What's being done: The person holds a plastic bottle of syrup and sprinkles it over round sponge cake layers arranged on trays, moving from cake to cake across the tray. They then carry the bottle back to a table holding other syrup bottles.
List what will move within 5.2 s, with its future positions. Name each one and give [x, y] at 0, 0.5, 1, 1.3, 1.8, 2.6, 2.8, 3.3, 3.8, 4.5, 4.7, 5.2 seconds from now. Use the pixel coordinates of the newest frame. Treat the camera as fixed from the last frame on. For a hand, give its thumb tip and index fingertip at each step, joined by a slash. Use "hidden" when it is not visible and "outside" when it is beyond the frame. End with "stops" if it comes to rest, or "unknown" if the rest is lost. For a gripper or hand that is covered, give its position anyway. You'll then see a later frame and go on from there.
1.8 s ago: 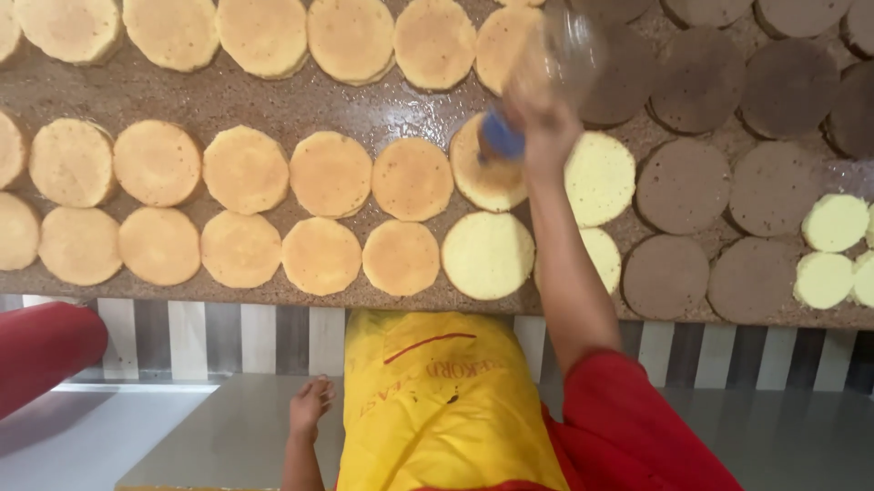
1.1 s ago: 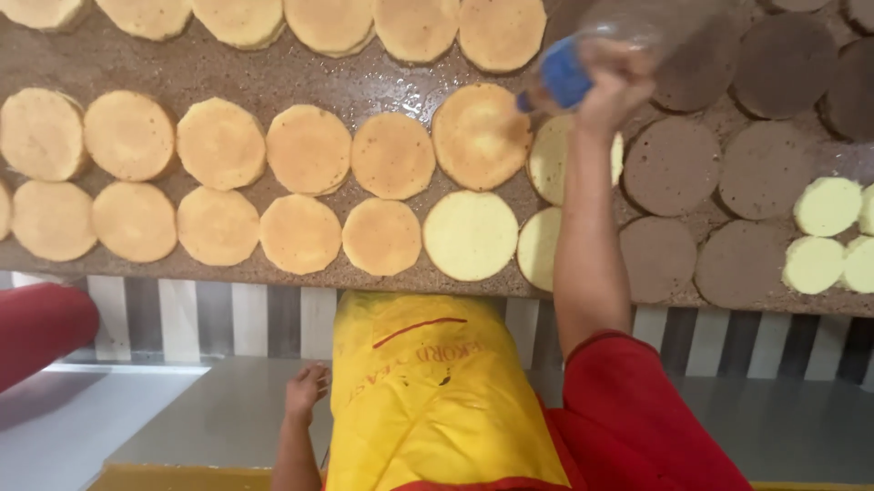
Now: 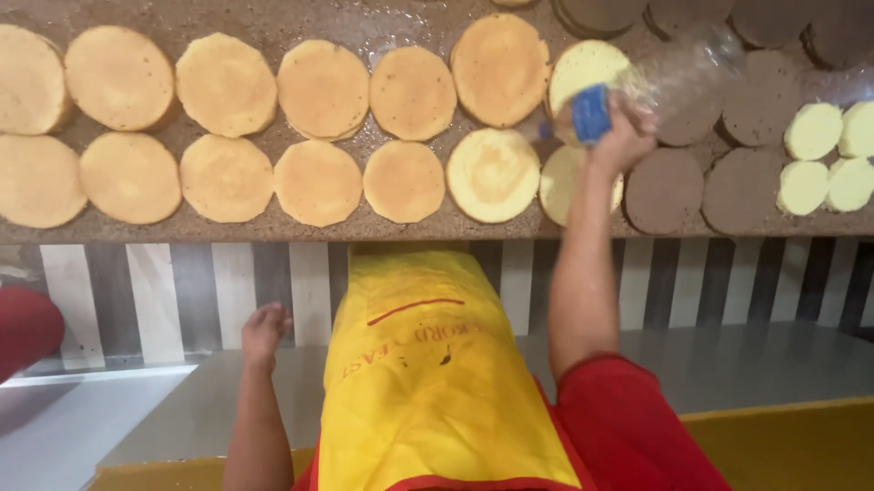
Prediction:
clear plastic bottle with blue label: [649, 93] [558, 97] [617, 127] [671, 129] [844, 200] [775, 179] [800, 133] [717, 152] outside outside outside outside
left hand: [276, 309]/[281, 306] [275, 384]/[279, 385] [307, 366]/[308, 364] [301, 354]/[303, 352] [320, 370]/[321, 369] [328, 377]/[326, 375] [337, 394]/[334, 394] [315, 379]/[314, 375] [136, 390]/[89, 361] outside outside outside
right hand: [606, 103]/[614, 103] [562, 87]/[570, 89] [600, 132]/[612, 132] [614, 117]/[615, 127] [757, 178]/[791, 175] [687, 166]/[695, 175] [713, 122]/[716, 130] [716, 133]/[721, 151] [305, 208]/[277, 234] outside outside outside

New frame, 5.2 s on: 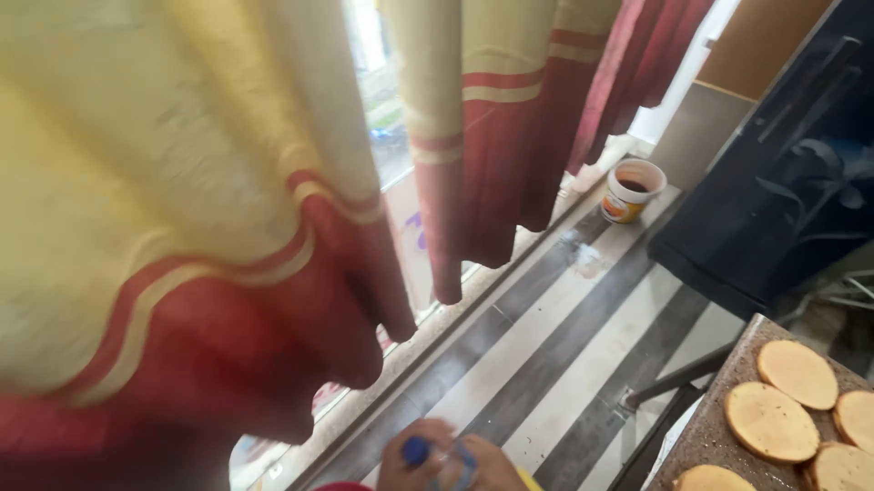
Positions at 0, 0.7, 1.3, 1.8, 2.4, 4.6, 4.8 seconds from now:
clear plastic bottle with blue label: [444, 466] [751, 103] outside outside outside hidden hidden
left hand: [441, 456]/[442, 443] [706, 174]/[703, 185] [765, 31]/[772, 28] outside outside outside unknown
right hand: [457, 463]/[450, 451] [645, 235]/[659, 225] outside outside outside outside outside

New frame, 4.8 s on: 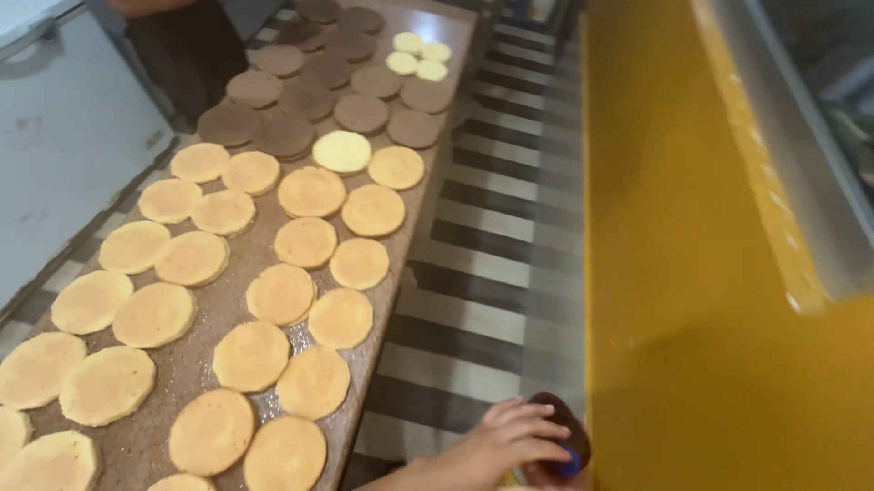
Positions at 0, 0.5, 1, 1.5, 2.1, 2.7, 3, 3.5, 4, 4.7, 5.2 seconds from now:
plastic bottle of dark red syrup: [557, 436] [600, 84] [438, 76] [393, 38] [378, 39] [354, 21] [375, 35] outside [384, 2] [398, 3] outside
left hand: [537, 488]/[559, 457] [421, 341]/[412, 343] unknown
right hand: [589, 450]/[565, 428] [586, 83]/[563, 77] [420, 97]/[422, 72] [383, 60]/[374, 43] [369, 60]/[356, 47] [349, 46]/[342, 31] [368, 55]/[355, 36] [395, 1]/outside [374, 19]/[371, 5] [385, 22]/[381, 8] [384, 6]/outside

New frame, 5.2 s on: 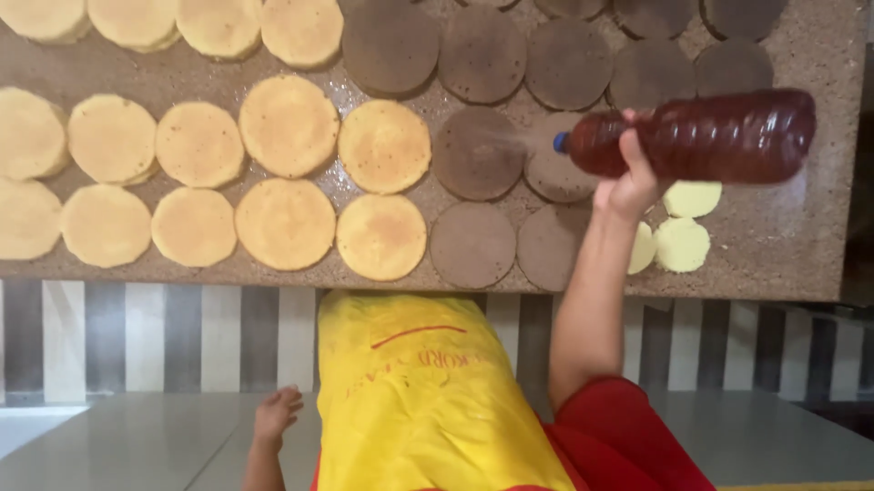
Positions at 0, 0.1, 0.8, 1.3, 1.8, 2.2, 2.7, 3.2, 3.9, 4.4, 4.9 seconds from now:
plastic bottle of dark red syrup: [690, 139] [725, 190] [630, 238] [608, 243] [616, 296] [776, 383] [733, 261] [702, 239] [753, 287] outside [797, 143]
left hand: [292, 383]/[294, 384] [293, 388]/[294, 389] [280, 368]/[283, 367] [258, 392]/[259, 395] [259, 360]/[262, 361] [299, 360]/[301, 360] [322, 351]/[324, 350] [333, 361]/[331, 361] [340, 343]/[343, 340] [362, 350]/[362, 349] [340, 371]/[342, 371]
right hand: [632, 135]/[675, 119] [655, 174]/[680, 158] [569, 230]/[606, 214] [563, 241]/[598, 232] [577, 274]/[618, 261] [702, 325]/[732, 300] [684, 251]/[720, 245] [660, 232]/[693, 224] [692, 274]/[732, 263] [814, 288]/[836, 263] [716, 128]/[762, 118]

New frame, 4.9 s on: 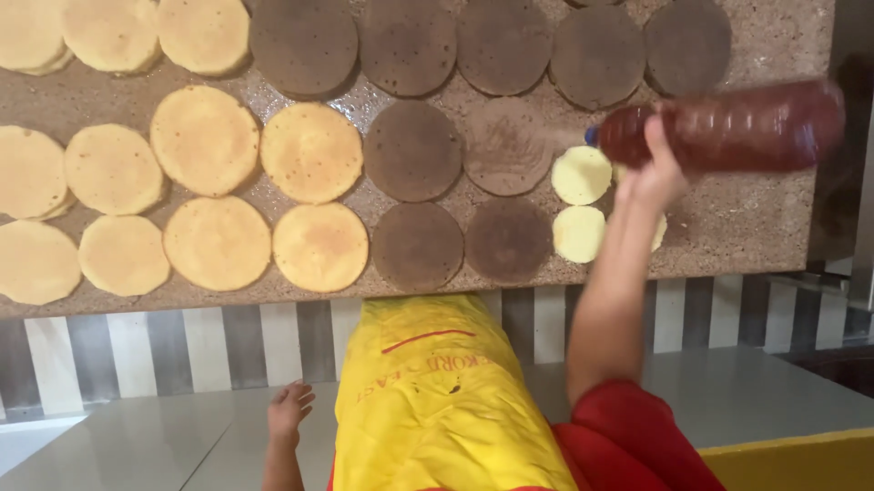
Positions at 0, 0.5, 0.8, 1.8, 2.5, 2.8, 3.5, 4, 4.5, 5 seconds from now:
plastic bottle of dark red syrup: [717, 131] [696, 70] [618, 136] [800, 188] [781, 159] [792, 162] [765, 219] [746, 209] outside [782, 207]
left hand: [301, 382]/[305, 380] [287, 362]/[291, 361] [286, 359]/[289, 360] [356, 366]/[357, 368] [382, 361]/[380, 360] [386, 364]/[385, 365] [406, 365]/[405, 362] [419, 376]/[416, 372] [418, 355]/[416, 354] [415, 354]/[412, 350]
right hand: [632, 120]/[684, 103] [624, 70]/[669, 62] [560, 142]/[616, 106] [728, 183]/[761, 160] [716, 159]/[758, 142] [717, 162]/[777, 137] [697, 228]/[737, 204] [699, 221]/[740, 196] [805, 264]/[834, 242] [734, 211]/[771, 196]

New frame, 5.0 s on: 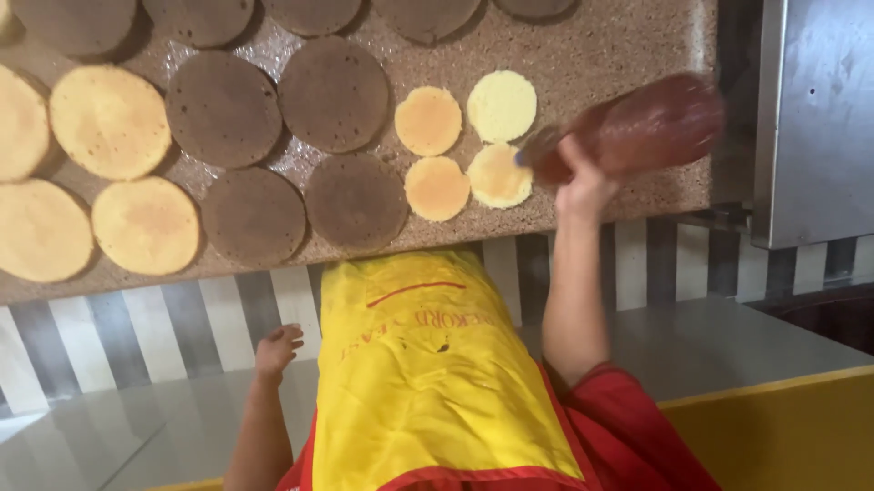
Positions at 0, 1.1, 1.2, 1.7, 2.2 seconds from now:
plastic bottle of dark red syrup: [625, 134] [688, 102] [718, 67] [688, 36] [794, 177]
left hand: [294, 329]/[297, 325] [295, 337]/[299, 333] [294, 344]/[299, 342] [307, 340]/[309, 340] [321, 238]/[325, 239]
right hand: [573, 144]/[617, 123] [621, 88]/[674, 61] [635, 69]/[690, 49] [628, 47]/[699, 22] [755, 152]/[767, 135]

